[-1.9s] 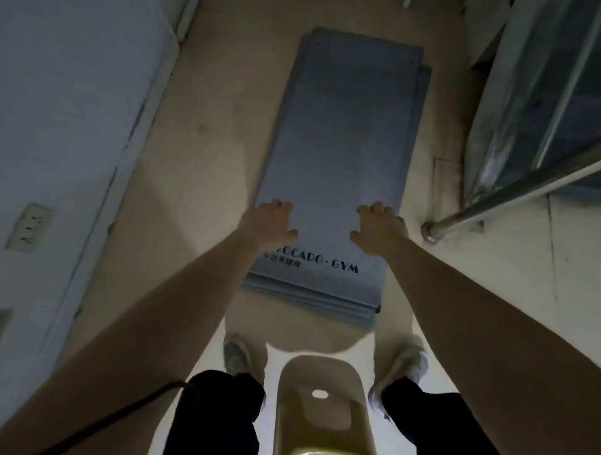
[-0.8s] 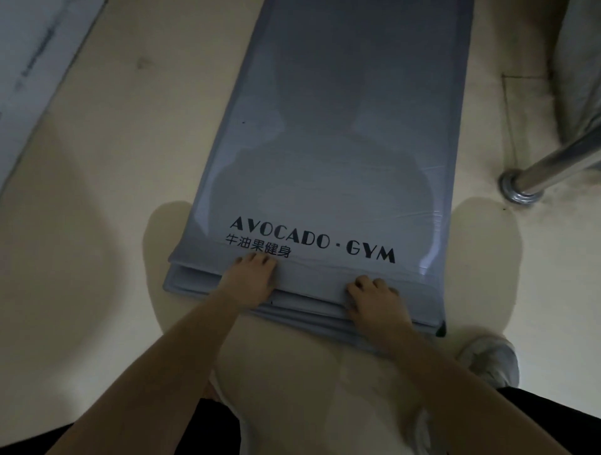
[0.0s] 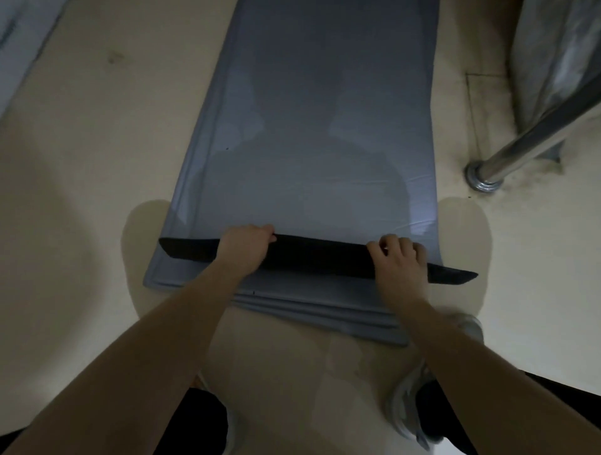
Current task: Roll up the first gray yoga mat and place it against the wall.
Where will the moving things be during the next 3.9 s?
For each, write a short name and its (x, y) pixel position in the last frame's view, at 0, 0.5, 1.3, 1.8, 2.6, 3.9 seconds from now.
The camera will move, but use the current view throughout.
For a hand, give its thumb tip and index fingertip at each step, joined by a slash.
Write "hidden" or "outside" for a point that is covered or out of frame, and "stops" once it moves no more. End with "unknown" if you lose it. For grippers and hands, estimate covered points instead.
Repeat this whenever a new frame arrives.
gray yoga mat with black underside: (324, 141) (324, 173) (325, 174) (322, 173) (326, 175) (332, 170)
left hand: (264, 246)/(259, 245) (287, 266)/(274, 240) (289, 220)/(273, 215) (297, 242)/(281, 218) (308, 246)/(302, 199) (312, 223)/(309, 171)
right hand: (381, 272)/(379, 252) (344, 277)/(356, 252) (338, 231)/(353, 219) (332, 245)/(346, 217) (340, 233)/(358, 206) (350, 248)/(369, 188)

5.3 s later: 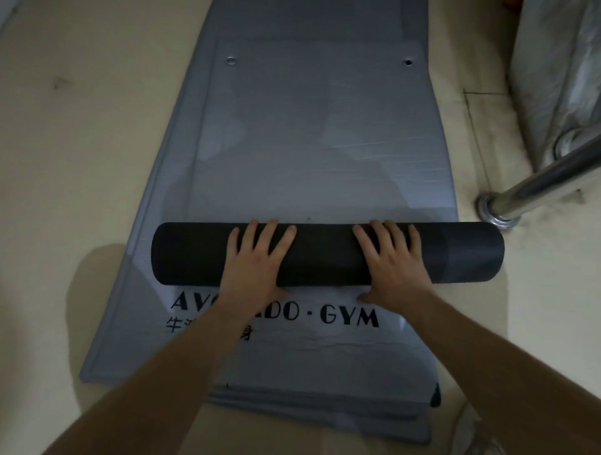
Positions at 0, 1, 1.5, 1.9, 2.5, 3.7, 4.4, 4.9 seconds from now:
gray yoga mat with black underside: (321, 202) (332, 228) (324, 227) (329, 267) (323, 224) (324, 279) (323, 247) (318, 250)
left hand: (293, 295)/(288, 227) (291, 304)/(280, 229) (280, 293)/(285, 226) (281, 313)/(277, 244) (284, 271)/(276, 197) (284, 321)/(281, 243) (301, 284)/(290, 210) (287, 275)/(276, 209)
right hand: (354, 297)/(362, 221) (354, 333)/(364, 247) (356, 297)/(350, 227) (354, 335)/(361, 258) (352, 274)/(358, 204) (362, 314)/(348, 241) (349, 276)/(345, 201) (352, 292)/(351, 210)

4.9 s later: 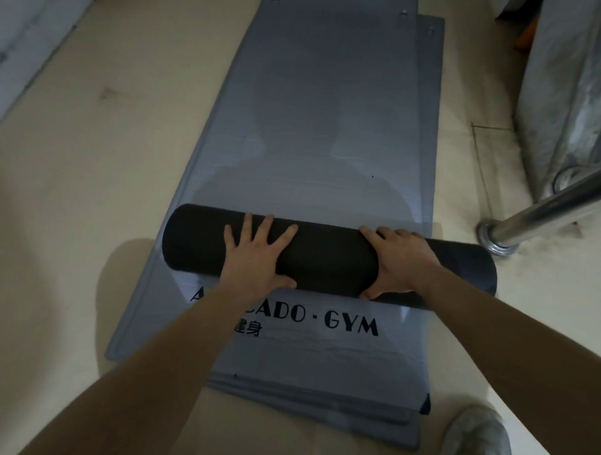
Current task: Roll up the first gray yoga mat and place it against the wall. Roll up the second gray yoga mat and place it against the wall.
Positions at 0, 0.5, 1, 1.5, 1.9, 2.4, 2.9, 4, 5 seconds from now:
gray yoga mat with black underside: (329, 258) (106, 277) outside outside outside outside (41, 149) stops
gray yoga mat with black underside: (315, 159) (315, 159) (315, 159) (315, 159) (315, 159) (315, 159) (315, 159) (314, 195) (310, 236)
left hand: (298, 280)/(293, 220) (178, 259)/(149, 239) (40, 229)/(22, 216) (68, 258)/(4, 244) outside outside (199, 264)/(198, 243) (259, 344)/(248, 340) (245, 364)/(236, 327)
right hand: (355, 299)/(360, 226) (166, 291)/(227, 251) (44, 227)/(81, 195) (25, 230)/(91, 189) outside/(14, 163) outside/(5, 179) (205, 237)/(211, 216) (368, 354)/(372, 347) (327, 370)/(351, 351)

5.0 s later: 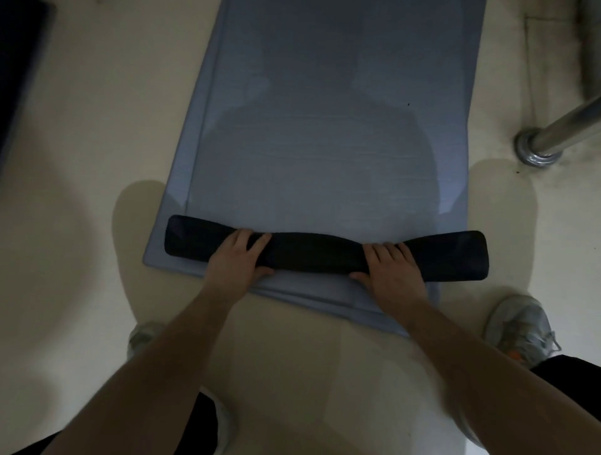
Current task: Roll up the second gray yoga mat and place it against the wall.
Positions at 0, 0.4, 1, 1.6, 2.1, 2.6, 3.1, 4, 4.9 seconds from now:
gray yoga mat with black underside: (333, 145) (341, 129) (344, 131) (342, 138) (347, 124) (343, 120) (339, 131) (334, 110) (348, 133)
left hand: (271, 269)/(261, 236) (284, 210)/(263, 212) (286, 227)/(278, 195) (306, 243)/(292, 215) (306, 234)/(293, 181) (297, 220)/(298, 177) (299, 247)/(287, 183) (287, 204)/(278, 150) (283, 221)/(278, 155)
right hand: (350, 272)/(373, 258) (367, 211)/(393, 227) (356, 245)/(370, 197) (368, 248)/(369, 211) (377, 214)/(384, 177) (398, 223)/(381, 169) (394, 229)/(375, 186) (378, 193)/(367, 137) (377, 215)/(377, 185)

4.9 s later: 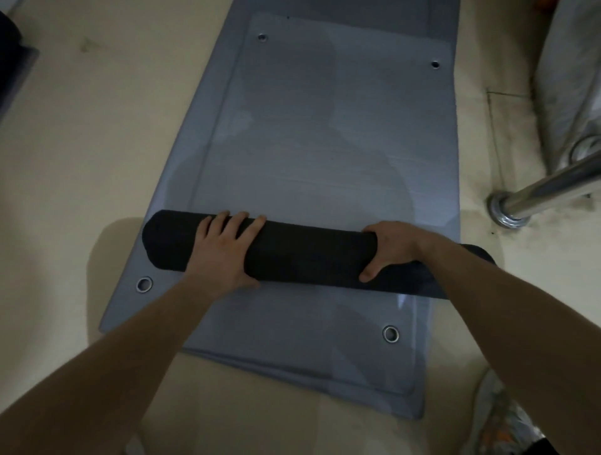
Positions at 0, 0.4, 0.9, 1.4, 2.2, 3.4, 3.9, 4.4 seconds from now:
gray yoga mat with black underside: (331, 197) (339, 202) (348, 226) (346, 207) (345, 249) (336, 263) (332, 219) (331, 277)
left hand: (262, 285)/(259, 216) (264, 280)/(273, 225) (289, 330)/(284, 256) (290, 299)/(283, 226) (279, 331)/(280, 257) (282, 314)/(275, 245) (281, 273)/(283, 197) (264, 320)/(275, 240)
right hand: (361, 283)/(359, 247) (360, 305)/(367, 237) (387, 309)/(371, 259) (381, 289)/(373, 222) (378, 319)/(361, 256) (368, 326)/(354, 251) (362, 266)/(348, 192) (362, 338)/(355, 249)

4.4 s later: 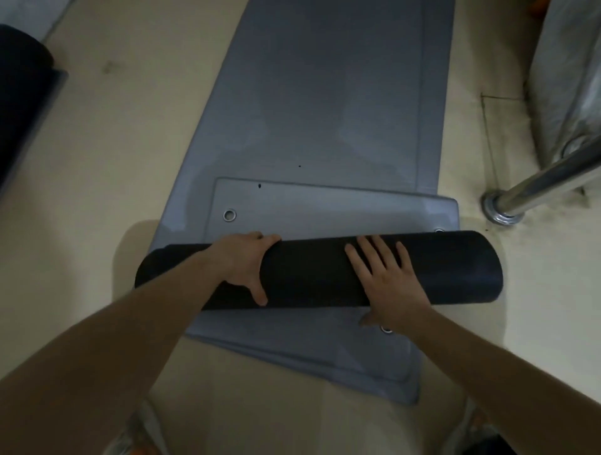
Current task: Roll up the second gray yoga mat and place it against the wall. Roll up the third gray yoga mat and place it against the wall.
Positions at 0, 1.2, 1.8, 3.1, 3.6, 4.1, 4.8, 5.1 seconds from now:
gray yoga mat with black underside: (321, 263) (190, 244) (14, 177) (34, 172) stops
gray yoga mat with black underside: (315, 136) (315, 136) (315, 136) (315, 136) (320, 164) (315, 173) (317, 183) (317, 185)
left hand: (266, 307)/(277, 237) (190, 236)/(167, 218) (69, 235)/(25, 186) (248, 342)/(272, 311) (210, 313)/(209, 302) (261, 296)/(242, 282) (246, 304)/(244, 298) (250, 347)/(252, 298)
right hand: (357, 326)/(350, 244) (190, 266)/(238, 228) (20, 184)/(78, 185) (335, 393)/(337, 341) (360, 291)/(360, 293) (363, 309)/(373, 300) (361, 324)/(364, 300) (344, 350)/(359, 300)

